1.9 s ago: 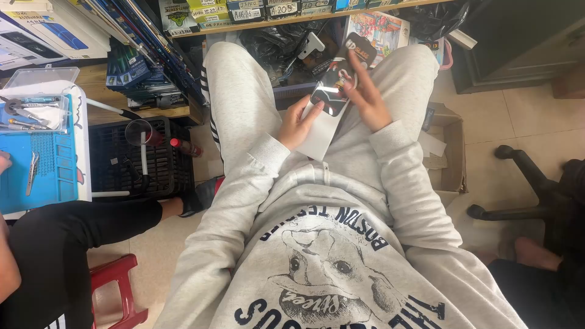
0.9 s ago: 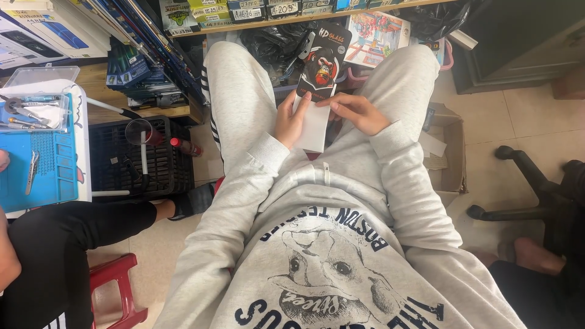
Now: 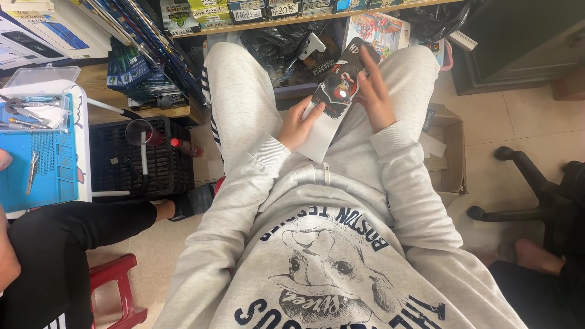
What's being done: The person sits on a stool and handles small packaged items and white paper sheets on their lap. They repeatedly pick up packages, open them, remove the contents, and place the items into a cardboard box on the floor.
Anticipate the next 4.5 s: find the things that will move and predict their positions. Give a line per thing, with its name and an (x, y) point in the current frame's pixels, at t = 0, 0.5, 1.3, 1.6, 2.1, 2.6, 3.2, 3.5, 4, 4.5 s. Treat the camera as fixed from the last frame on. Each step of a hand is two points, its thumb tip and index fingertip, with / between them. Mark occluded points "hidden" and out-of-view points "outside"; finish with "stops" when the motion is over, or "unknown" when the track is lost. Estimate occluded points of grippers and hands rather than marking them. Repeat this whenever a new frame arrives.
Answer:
black HD Glass screen protector: (345, 79) (337, 71) (346, 74) (329, 63) (346, 73) (377, 57) (366, 61) (357, 65) (344, 83) hidden
single white paper sleeve: (320, 131) (318, 130) (322, 132) (317, 125) (323, 130) (319, 117) stops
left hand: (323, 104)/(329, 106) (317, 102)/(323, 100) (327, 102)/(331, 103) (311, 100)/(314, 94) (329, 106)/(331, 104) (318, 99)/(319, 107) (317, 99)/(320, 105) (317, 98)/(310, 115) (320, 102)/(309, 117) (314, 96)/(311, 110)
right hand: (360, 72)/(362, 46) (327, 106)/(317, 93) (338, 94)/(343, 59) (328, 105)/(319, 90) (343, 80)/(342, 77) (372, 70)/(373, 59) (359, 75)/(360, 66) (354, 79)/(354, 75) (361, 74)/(378, 47) (330, 102)/(327, 87)

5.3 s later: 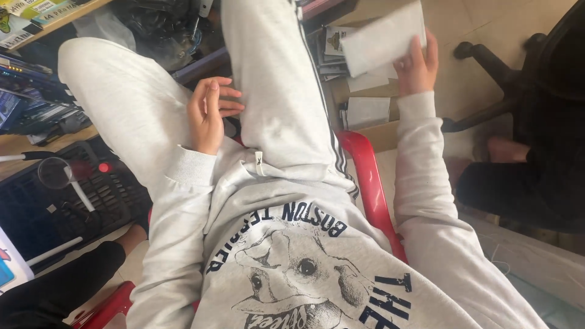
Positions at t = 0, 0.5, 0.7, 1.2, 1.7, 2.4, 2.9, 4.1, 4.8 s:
single white paper sleeve: (384, 38) (371, 100) (369, 108) (361, 105) hidden hidden hidden hidden hidden
stack of white sleeves: (367, 112) (367, 112) (367, 112) (367, 112) (362, 113) (363, 122) (366, 123) (271, 37) (325, 22)
left hand: (213, 83)/(229, 84) (218, 82)/(232, 81) (226, 83)/(239, 84) (229, 83)/(237, 87) (225, 82)/(235, 95) (223, 82)/(231, 96) (224, 84)/(232, 96) outside (296, 54)/outside
right hand: (414, 37)/(418, 30) (395, 107)/(407, 108) (384, 115)/(390, 116) (358, 108)/(365, 96) (364, 119)/(364, 96) (368, 122)/(363, 111) (363, 124)/(360, 118) (313, 37)/(290, 45) (318, 27)/(303, 24)

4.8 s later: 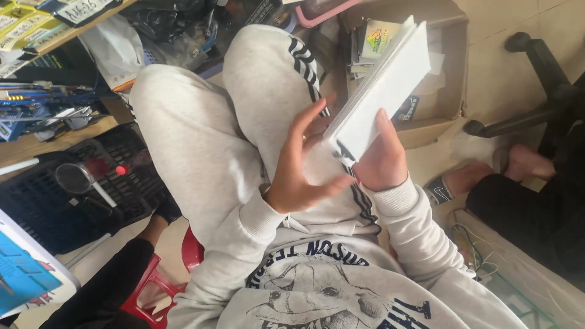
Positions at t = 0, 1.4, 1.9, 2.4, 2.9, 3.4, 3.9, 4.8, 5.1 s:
stack of white sleeves: (379, 90) (299, 149) (292, 135) (287, 135) (248, 143) (199, 247) (105, 295) outside outside
black HD Glass box: (406, 108) (389, 108) (388, 112) (386, 111) (389, 90) (434, 67) (277, 230) (276, 273) (274, 272)
left hand: (353, 183)/(321, 99) (340, 160)/(314, 145) (308, 155)/(292, 105) (312, 157)/(281, 99) (300, 151)/(239, 112) (209, 249)/(152, 194) (60, 323)/outside outside/(44, 326) outside/(74, 314)
right hand: (374, 116)/(353, 93) (374, 129)/(384, 104) (382, 128)/(376, 98) (368, 126)/(377, 97) (373, 104)/(405, 76) (474, 106)/(520, 79) (274, 235)/(280, 177) (265, 298)/(245, 223) (263, 295)/(235, 221)

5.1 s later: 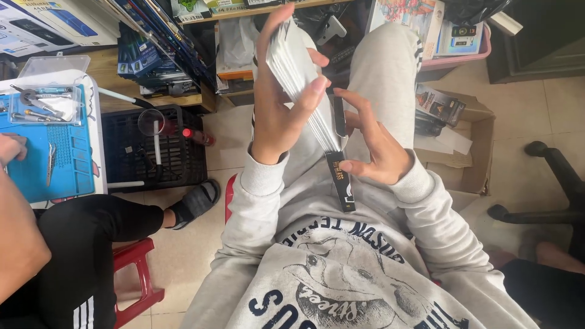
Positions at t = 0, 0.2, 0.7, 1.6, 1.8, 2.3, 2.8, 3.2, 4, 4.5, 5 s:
stack of white sleeves: (302, 84) (325, 88) (387, 93) hidden hidden hidden hidden hidden hidden hidden hidden
black HD Glass box: (341, 169) (341, 170) (378, 133) (371, 88) (372, 88) (367, 87) (367, 81) (372, 72) (311, 64) (243, 50) (208, 63)
left hand: (325, 79)/(292, 13) (350, 91)/(329, 26) (390, 136)/(384, 54) (356, 125)/(357, 66) (354, 125)/(357, 67) (353, 123)/(352, 64) (351, 113)/(349, 60) (354, 97)/(316, 49) (303, 50)/(273, 13) (234, 65)/(235, 51) (184, 65)/(208, 66)
right hand: (339, 161)/(339, 94) (342, 156)/(342, 89) (398, 123)/(398, 71) (410, 85)/(404, 60) (413, 86)/(407, 60) (395, 87)/(392, 58) (385, 91)/(401, 62) (384, 91)/(389, 85) (313, 99)/(307, 97) (268, 78)/(251, 85) (238, 78)/(235, 87)

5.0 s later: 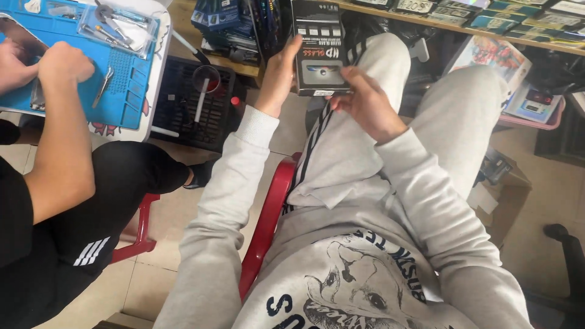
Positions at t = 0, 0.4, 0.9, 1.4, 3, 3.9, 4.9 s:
black HD Glass box: (319, 46) (297, 35) (290, 7) (284, 4) hidden hidden hidden
silver and black Anti-Static box: (494, 166) (494, 166) (494, 166) (494, 166) (491, 152) (481, 150) (479, 68)
left hand: (298, 40)/(312, 48) (288, 67)/(280, 51) (282, 16)/(285, 11) outside/(280, 5) (317, 111)/(316, 108) (339, 106)/(341, 103) (359, 49)/(377, 51)
right hand: (344, 71)/(334, 78) (322, 70)/(314, 67) (326, 85)/(317, 81) (326, 88)/(317, 85) (475, 165)/(472, 167) (472, 153)/(456, 157) (476, 97)/(462, 84)

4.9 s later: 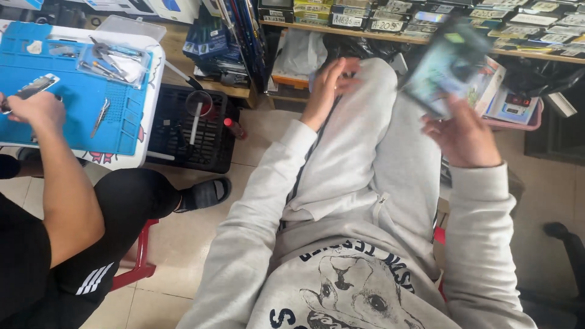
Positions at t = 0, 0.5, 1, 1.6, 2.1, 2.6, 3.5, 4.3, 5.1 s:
silver and black Anti-Static box: (448, 69) (341, 86) (327, 72) (323, 62) (333, 187) (344, 198) stops
stack of white sleeves: hidden hidden hidden (372, 104) (409, 91) (384, 108) (380, 120) (393, 118) (392, 123)
left hand: (339, 59)/(357, 61) (312, 59)/(347, 58) (301, 59)/(306, 46) (297, 62)/(310, 43) (351, 145)/(361, 150) (364, 171)/(364, 143) (388, 112)/(400, 115) (370, 107)/(377, 117) (388, 128)/(381, 139)
right hand: (451, 95)/(438, 85) (360, 106)/(352, 107) (352, 115)/(368, 116) (371, 121)/(381, 101) (442, 89)/(449, 76) (417, 97)/(417, 81) (403, 101)/(410, 92) (444, 94)/(440, 97) (448, 95)/(438, 109)

